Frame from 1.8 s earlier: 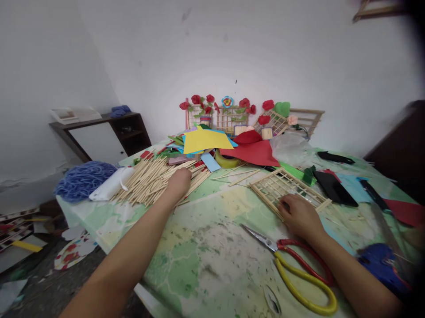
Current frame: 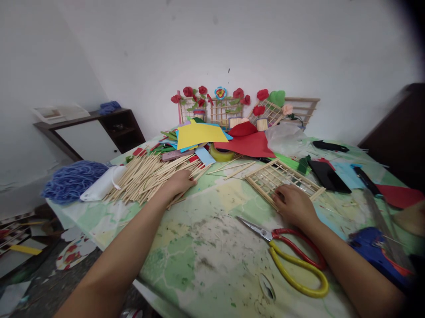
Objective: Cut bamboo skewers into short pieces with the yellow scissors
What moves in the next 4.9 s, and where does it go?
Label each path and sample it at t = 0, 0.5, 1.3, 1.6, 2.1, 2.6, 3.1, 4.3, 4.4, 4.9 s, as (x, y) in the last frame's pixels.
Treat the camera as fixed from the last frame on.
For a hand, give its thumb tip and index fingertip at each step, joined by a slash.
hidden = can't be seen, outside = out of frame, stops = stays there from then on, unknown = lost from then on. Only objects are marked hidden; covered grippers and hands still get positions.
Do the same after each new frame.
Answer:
bunch of bamboo sticks: hidden (189, 183) (209, 170) (214, 172) (207, 166) (204, 169) (187, 177) hidden hidden hidden
left hand: (196, 182)/(191, 181) (193, 179)/(191, 182) (213, 170)/(213, 172) (219, 177)/(218, 177) (215, 177)/(212, 168) (209, 173)/(210, 166) (191, 177)/(195, 174) (188, 170)/(186, 172) (179, 167)/(178, 169) (147, 171)/(143, 172)

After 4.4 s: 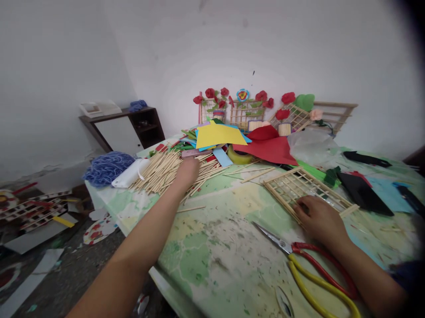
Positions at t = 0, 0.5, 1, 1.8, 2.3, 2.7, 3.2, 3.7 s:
left hand: (198, 165)/(196, 167) (168, 166)/(164, 166) unknown

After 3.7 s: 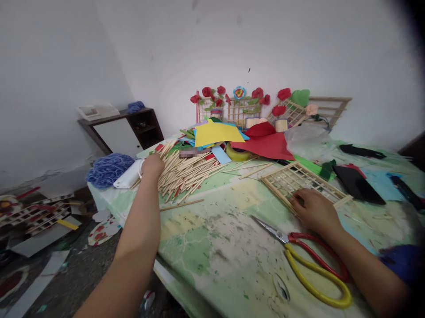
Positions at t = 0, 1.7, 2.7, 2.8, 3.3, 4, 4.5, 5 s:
bunch of bamboo sticks: hidden (251, 185) (260, 211) stops
left hand: (164, 161)/(162, 159) (261, 195)/(258, 192) (274, 219)/(271, 217) (273, 219)/(271, 216) (275, 225)/(274, 223) (276, 222)/(271, 223) (274, 213)/(272, 223) (274, 216)/(270, 220)
right hand: (293, 199)/(295, 202) (342, 257)/(325, 245) (286, 189)/(288, 193) (287, 189)/(288, 190) (286, 188)/(288, 196) (288, 188)/(288, 196) (288, 190)/(291, 197) (293, 187)/(291, 194)

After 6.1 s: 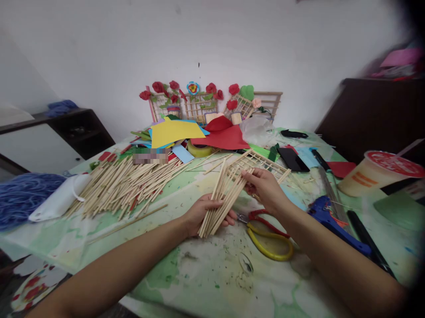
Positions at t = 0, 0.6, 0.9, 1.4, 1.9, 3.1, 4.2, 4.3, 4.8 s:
bunch of bamboo sticks: (218, 201) (223, 209) (222, 209) (217, 200) (214, 202) (214, 208) (212, 205) (212, 204) (201, 195)
left hand: (227, 203)/(231, 207) (232, 215)/(233, 212) (232, 214)/(231, 212) (228, 207)/(228, 200) (228, 200)/(225, 198) (230, 208)/(225, 204) (227, 203)/(225, 204) (227, 203)/(224, 206) (213, 182)/(209, 187)
right hand: (241, 171)/(247, 181) (238, 178)/(238, 180) (238, 176)/(239, 180) (281, 148)/(281, 155) (229, 181)/(230, 188) (238, 192)/(242, 197) (232, 192)/(235, 200) (232, 192)/(236, 198) (219, 199)/(225, 213)

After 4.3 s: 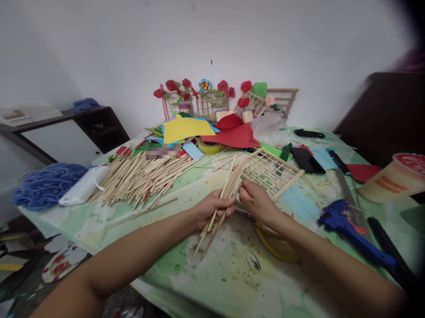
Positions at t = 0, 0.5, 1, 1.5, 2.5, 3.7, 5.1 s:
bunch of bamboo sticks: (221, 201) (211, 191) (206, 189) (210, 191) (191, 153) (224, 200) (224, 200)
left hand: (236, 201)/(233, 203) (223, 179)/(218, 184) (216, 174)/(212, 180) (225, 183)/(222, 181) (197, 166)/(197, 165) (236, 202)/(235, 206) (235, 202)/(236, 198)
right hand: (241, 190)/(245, 196) (228, 196)/(234, 211) (221, 215)/(232, 230) (227, 201)/(235, 214) (226, 197)/(230, 207) (239, 182)/(244, 188) (243, 181)/(247, 187)

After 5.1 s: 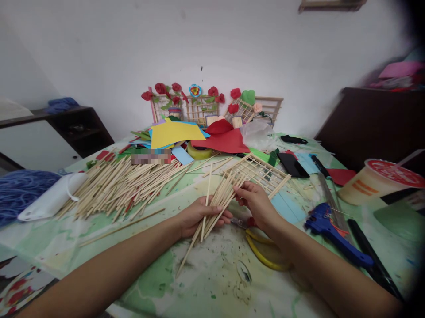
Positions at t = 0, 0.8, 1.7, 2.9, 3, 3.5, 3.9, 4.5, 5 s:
bunch of bamboo sticks: (214, 208) (215, 210) (214, 209) (209, 210) (208, 209) (199, 204) (192, 187) (182, 184) hidden
small bundle of bamboo sticks: hidden hidden hidden (228, 205) (233, 199) (252, 181) (251, 181) (256, 185) (275, 177)
left hand: (225, 209)/(226, 205) (227, 215)/(226, 209) (226, 212)/(226, 208) (226, 210)/(226, 208) (226, 207)/(225, 206) (213, 192)/(213, 192) (204, 182)/(204, 182) (198, 177)/(196, 174) (238, 168)/(238, 169)
right hand: (233, 187)/(237, 193) (233, 186)/(238, 194) (234, 185)/(238, 193) (237, 182)/(242, 190) (241, 177)/(246, 187) (258, 167)/(260, 176) (255, 171)/(254, 174) (267, 165)/(271, 169) (295, 152)/(298, 157)

